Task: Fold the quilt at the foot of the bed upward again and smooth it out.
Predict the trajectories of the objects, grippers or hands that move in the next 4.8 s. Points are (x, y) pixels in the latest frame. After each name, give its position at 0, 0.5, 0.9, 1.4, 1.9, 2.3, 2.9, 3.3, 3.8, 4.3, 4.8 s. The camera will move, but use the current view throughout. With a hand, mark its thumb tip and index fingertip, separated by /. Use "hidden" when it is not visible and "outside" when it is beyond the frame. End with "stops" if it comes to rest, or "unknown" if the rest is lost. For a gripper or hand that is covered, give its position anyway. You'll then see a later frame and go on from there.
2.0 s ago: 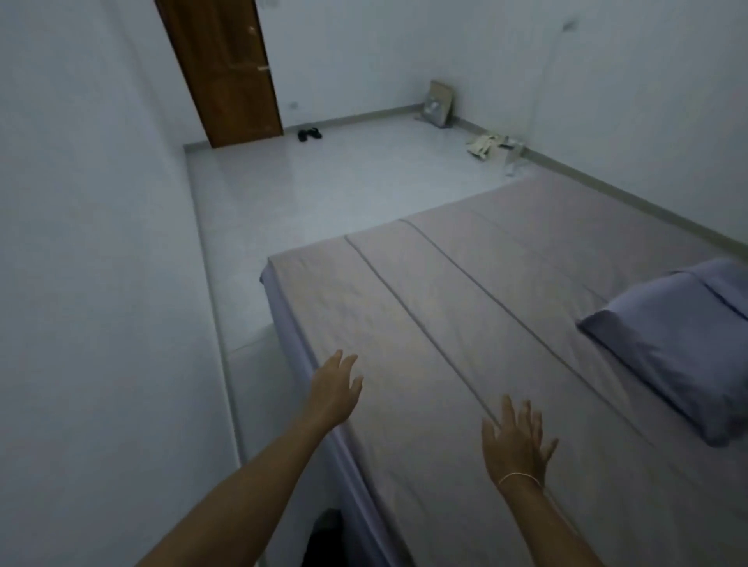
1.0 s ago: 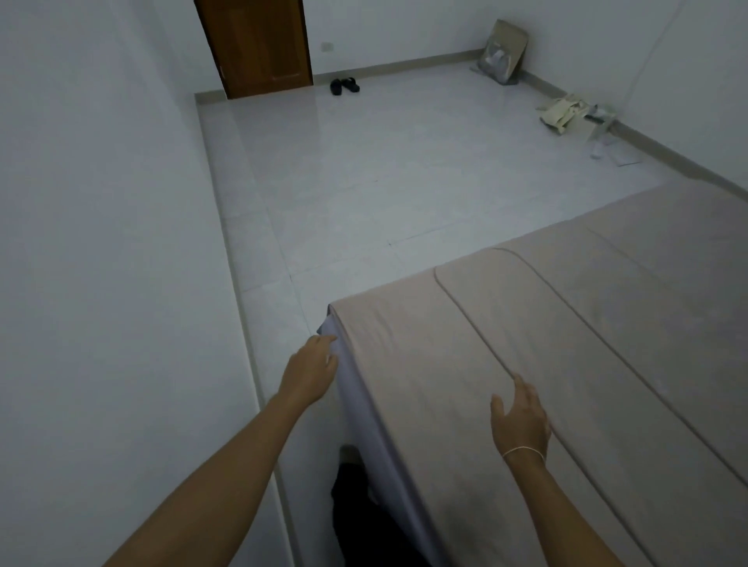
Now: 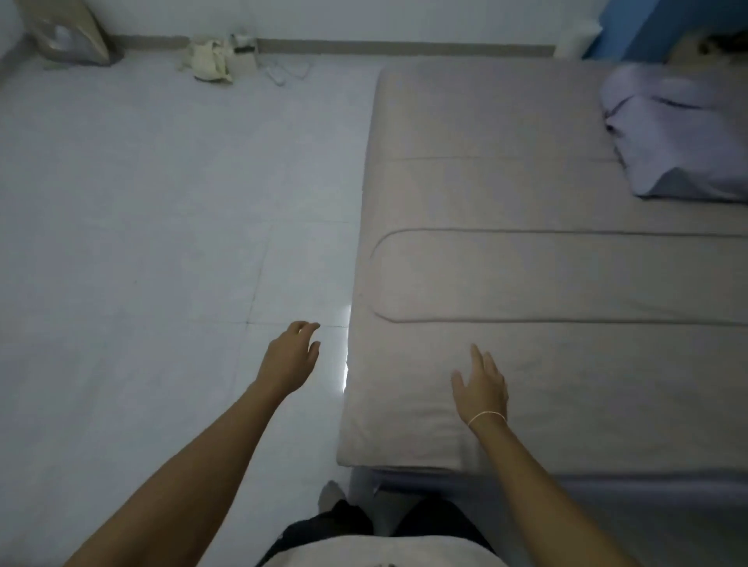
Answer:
beige quilt: (561, 263) (561, 263) (561, 263) (499, 329) (491, 352) (471, 343) (481, 345) (477, 344) (579, 252) stops
left hand: (316, 341)/(314, 323) (362, 358)/(369, 335) (393, 364)/(401, 344) (401, 366)/(410, 344) (434, 360)/(445, 343) (404, 433)/(425, 418) (435, 357)/(445, 339) (422, 381)/(433, 361) (384, 372)/(398, 348) (298, 179)/(307, 160) (312, 82)/(317, 70)
right hand: (456, 372)/(475, 346) (448, 422)/(476, 410) (454, 459)/(477, 465) (438, 483)/(458, 488) (459, 411)/(485, 412) (476, 492)/(501, 500) (453, 385)/(470, 376) (488, 467)/(510, 467) (429, 412)/(457, 411) (364, 215)/(393, 207) (376, 120)/(399, 117)

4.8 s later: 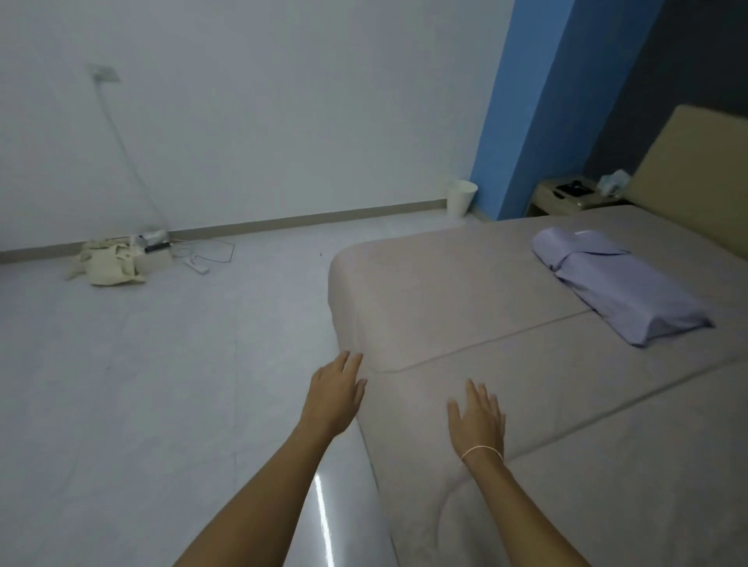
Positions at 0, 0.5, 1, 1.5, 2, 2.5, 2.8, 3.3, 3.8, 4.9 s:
beige quilt: (561, 374) (561, 374) (561, 374) (561, 374) (402, 257) (389, 263) (389, 259) (395, 262) (563, 352) (563, 352)
left hand: (363, 377)/(359, 354) (315, 269)/(312, 257) (321, 224)/(321, 220) (341, 238)/(341, 239) (345, 246)/(340, 255) (365, 230)/(369, 232) (375, 238)/(381, 236) (361, 255)/(367, 249) (349, 236)/(356, 232) (403, 131)/(411, 131)
right hand: (452, 398)/(470, 380) (380, 280)/(392, 268) (367, 246)/(380, 242) (375, 246)/(388, 245) (377, 261)/(389, 261) (403, 264)/(417, 266) (332, 264)/(343, 258) (380, 273)/(393, 273) (353, 245)/(365, 243) (417, 159)/(428, 166)

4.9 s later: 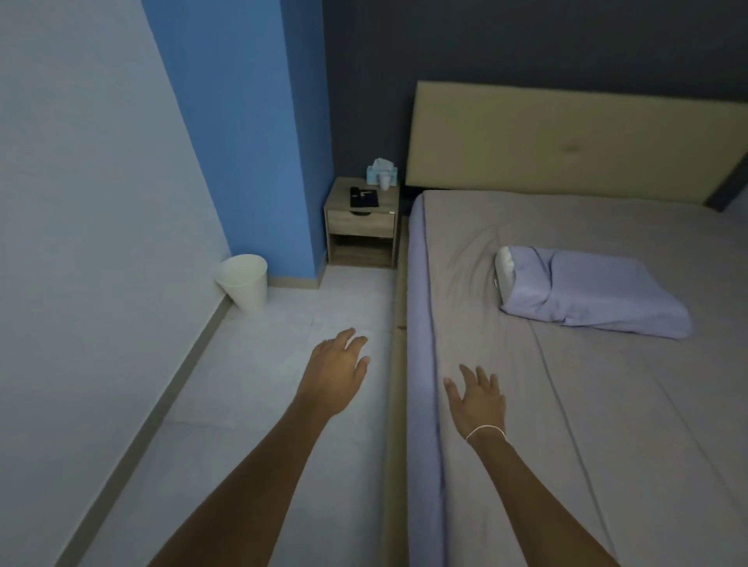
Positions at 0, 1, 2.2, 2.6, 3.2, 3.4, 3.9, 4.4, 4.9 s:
beige quilt: (602, 374) (602, 374) (602, 374) (602, 374) (487, 237) (489, 237) (476, 249) (473, 245) (470, 248)
left hand: (365, 353)/(364, 333) (387, 213)/(391, 208) (418, 170)/(422, 171) (424, 187)/(434, 188) (418, 191)/(421, 197) (429, 194)/(438, 194) (431, 197)/(438, 194) (447, 193)/(454, 190) (432, 198)/(437, 196)
right hand: (449, 380)/(464, 367) (431, 226)/(444, 227) (436, 185)/(443, 188) (433, 196)/(441, 197) (414, 208)/(418, 205) (433, 198)/(440, 201) (437, 212)/(447, 212) (431, 205)/(437, 203) (437, 207)/(446, 207)

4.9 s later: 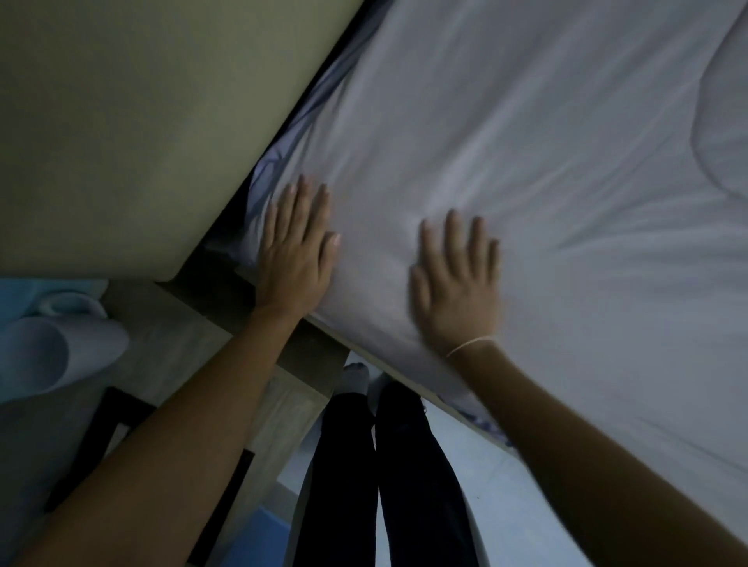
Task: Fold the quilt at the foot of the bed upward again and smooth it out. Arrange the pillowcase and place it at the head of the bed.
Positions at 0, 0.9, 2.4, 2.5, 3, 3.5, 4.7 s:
beige quilt: (549, 222) (550, 231) outside stops
right hand: (418, 267)/(431, 223) (469, 302)/(488, 261) outside outside outside outside outside

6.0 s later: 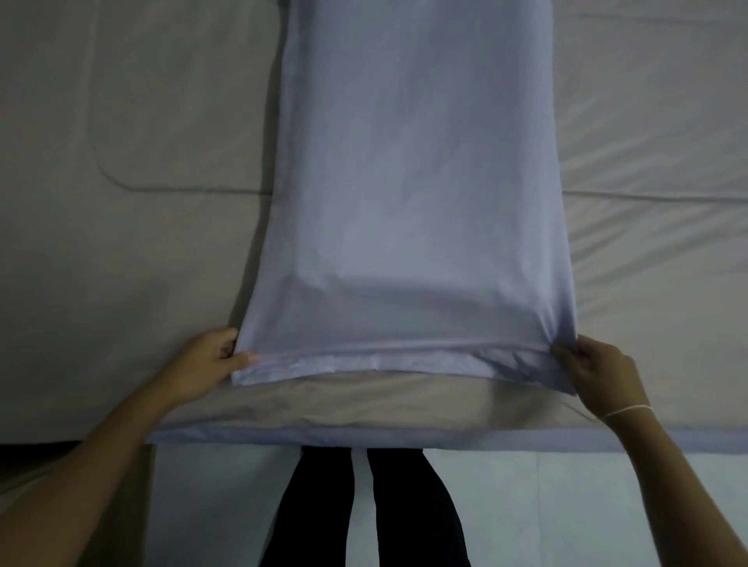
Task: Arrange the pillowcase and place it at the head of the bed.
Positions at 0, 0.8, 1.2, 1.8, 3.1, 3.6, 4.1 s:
left hand: (255, 359)/(259, 350) (380, 206)/(366, 164) (381, 204)/(366, 163) (392, 60)/(392, 6) (381, 146)/(381, 100) (289, 109)/(263, 92) (318, 111)/(301, 144)
right hand: (551, 344)/(567, 368) (446, 217)/(468, 178) (426, 130)/(446, 85) (438, 22)/outside (456, 133)/(458, 106) (475, 116)/(508, 77) (514, 123)/(535, 140)

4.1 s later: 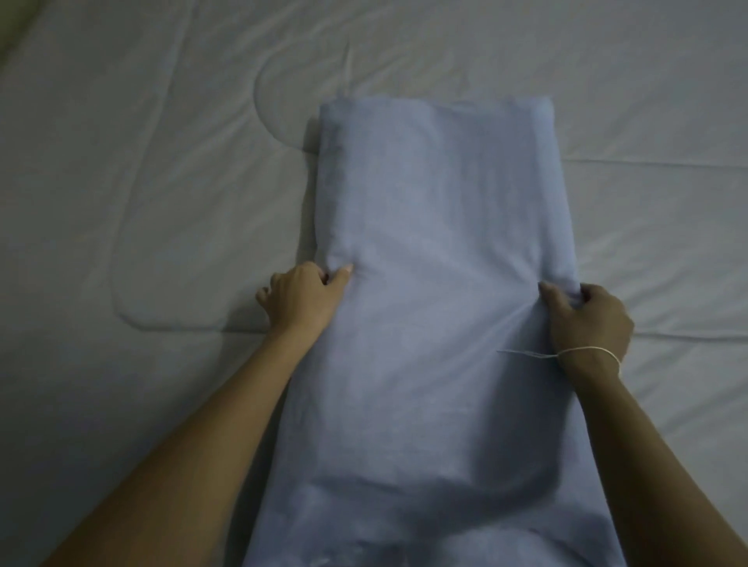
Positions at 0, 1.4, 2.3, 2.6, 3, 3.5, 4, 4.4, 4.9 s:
pillow in a lavender pillowcase: (438, 321) (24, 312) outside outside outside outside stops
left hand: (346, 263)/(326, 289) outside outside outside outside outside outside outside unknown
right hand: (547, 280)/(568, 291) (168, 289)/(187, 318) outside outside outside outside outside outside unknown

